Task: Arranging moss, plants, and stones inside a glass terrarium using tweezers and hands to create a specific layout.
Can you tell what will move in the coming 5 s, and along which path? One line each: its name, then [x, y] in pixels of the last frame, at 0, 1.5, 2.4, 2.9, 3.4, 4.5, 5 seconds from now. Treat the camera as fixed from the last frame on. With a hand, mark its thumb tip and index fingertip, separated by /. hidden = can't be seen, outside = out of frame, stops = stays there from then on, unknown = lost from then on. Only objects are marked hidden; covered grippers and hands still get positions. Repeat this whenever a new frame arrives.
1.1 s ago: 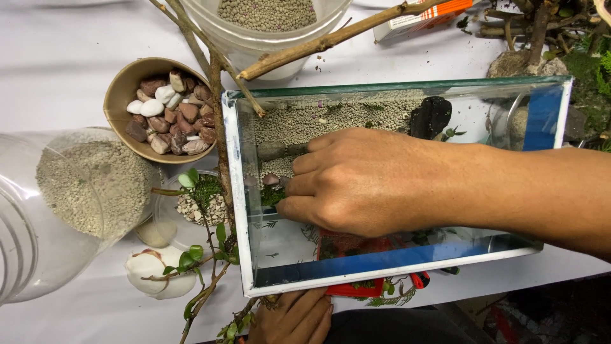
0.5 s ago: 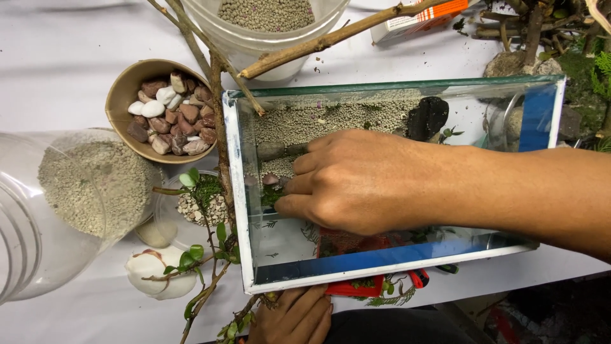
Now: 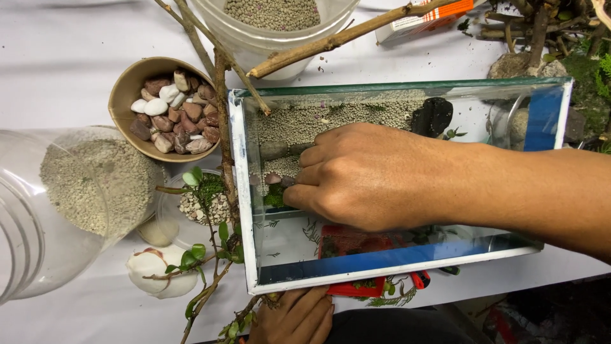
right hand: [303, 196]/[319, 199] [307, 205]/[286, 197] [302, 204]/[291, 200] [313, 192]/[291, 192] [314, 199]/[281, 195] [322, 184]/[310, 186] [319, 189]/[291, 185]

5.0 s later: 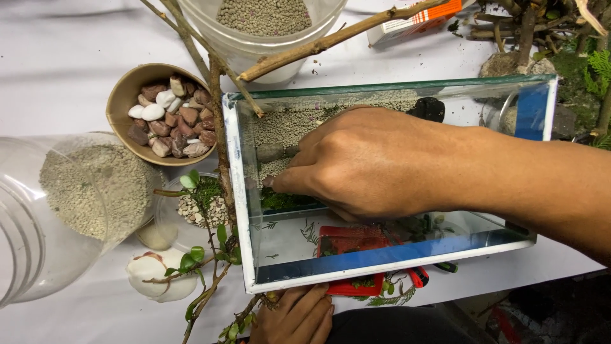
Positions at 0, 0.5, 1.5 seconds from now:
left hand: [331, 310]/[330, 304] [331, 311]/[333, 308] [334, 329]/[334, 318]
right hand: [316, 188]/[289, 185] [317, 186]/[295, 187] outside

